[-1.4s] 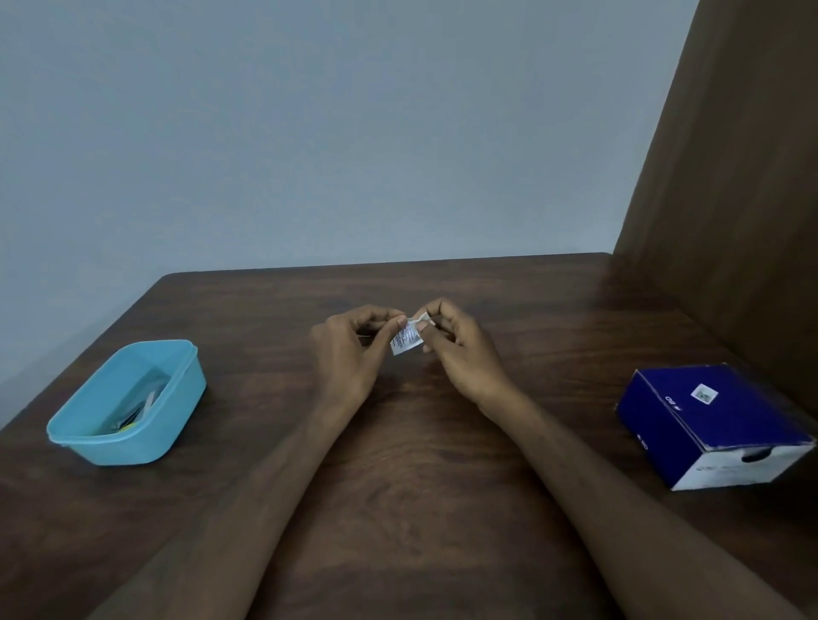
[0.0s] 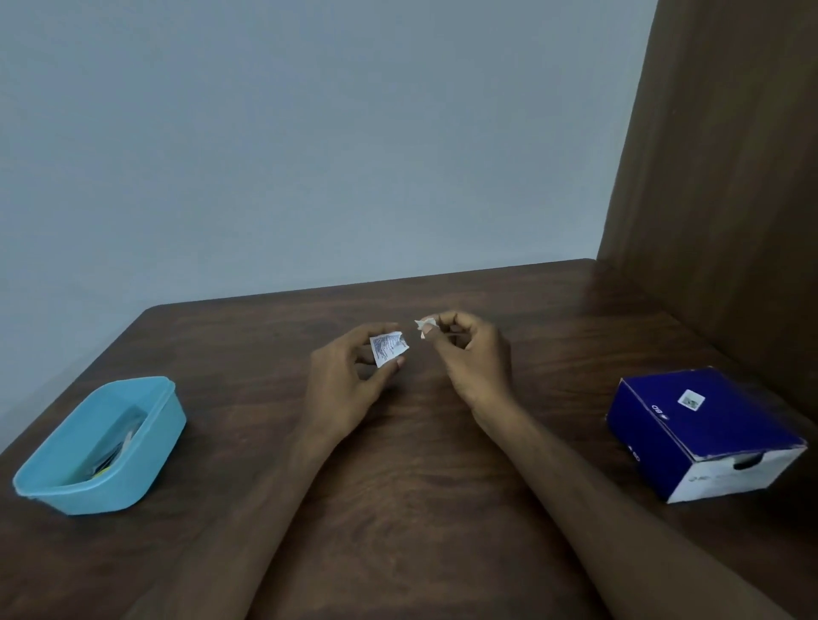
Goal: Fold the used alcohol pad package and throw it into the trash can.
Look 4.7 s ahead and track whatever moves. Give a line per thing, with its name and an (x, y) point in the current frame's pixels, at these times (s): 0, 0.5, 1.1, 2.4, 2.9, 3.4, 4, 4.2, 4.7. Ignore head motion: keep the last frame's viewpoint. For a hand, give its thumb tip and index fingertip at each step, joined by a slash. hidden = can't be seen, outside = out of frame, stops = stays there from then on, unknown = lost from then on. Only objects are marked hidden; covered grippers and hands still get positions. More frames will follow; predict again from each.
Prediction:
white alcohol pad package: (389, 348) (394, 349) (396, 349) (398, 344) (396, 345) (394, 354) (400, 345) (401, 351) (402, 363)
left hand: (399, 357)/(395, 326) (404, 361)/(400, 327) (405, 363)/(401, 324) (393, 347)/(395, 340) (386, 345)/(392, 337) (394, 346)/(391, 345) (390, 349)/(386, 347) (389, 349)/(390, 344) (397, 350)/(390, 359)
right hand: (426, 324)/(426, 326) (413, 335)/(415, 341) (399, 343)/(398, 351) (399, 343)/(396, 346) (404, 342)/(401, 348) (398, 345)/(407, 329) (410, 347)/(407, 334) (413, 350)/(404, 341) (404, 348)/(417, 342)

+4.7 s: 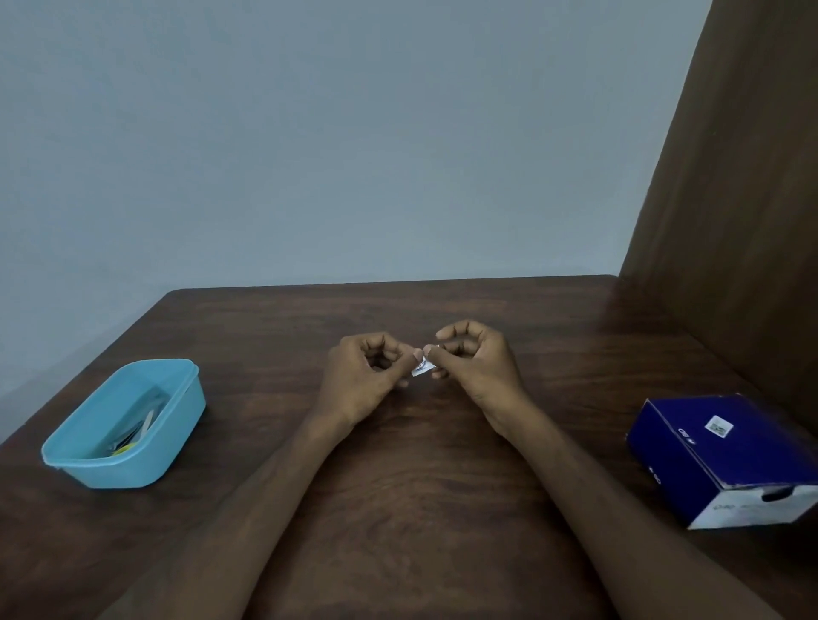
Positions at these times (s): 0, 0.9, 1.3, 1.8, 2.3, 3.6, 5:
white alcohol pad package: (423, 364) (425, 349) (420, 343) (423, 352) (444, 359) outside hidden
left hand: (419, 351)/(412, 359) (418, 351)/(421, 345) (419, 347)/(413, 338) (417, 347)/(415, 348) (418, 380)/(406, 344) outside/(438, 570) outside
right hand: (425, 349)/(439, 344) (434, 340)/(433, 340) (419, 351)/(416, 352) (420, 348)/(420, 349) (440, 360)/(434, 363) outside/(524, 600) outside

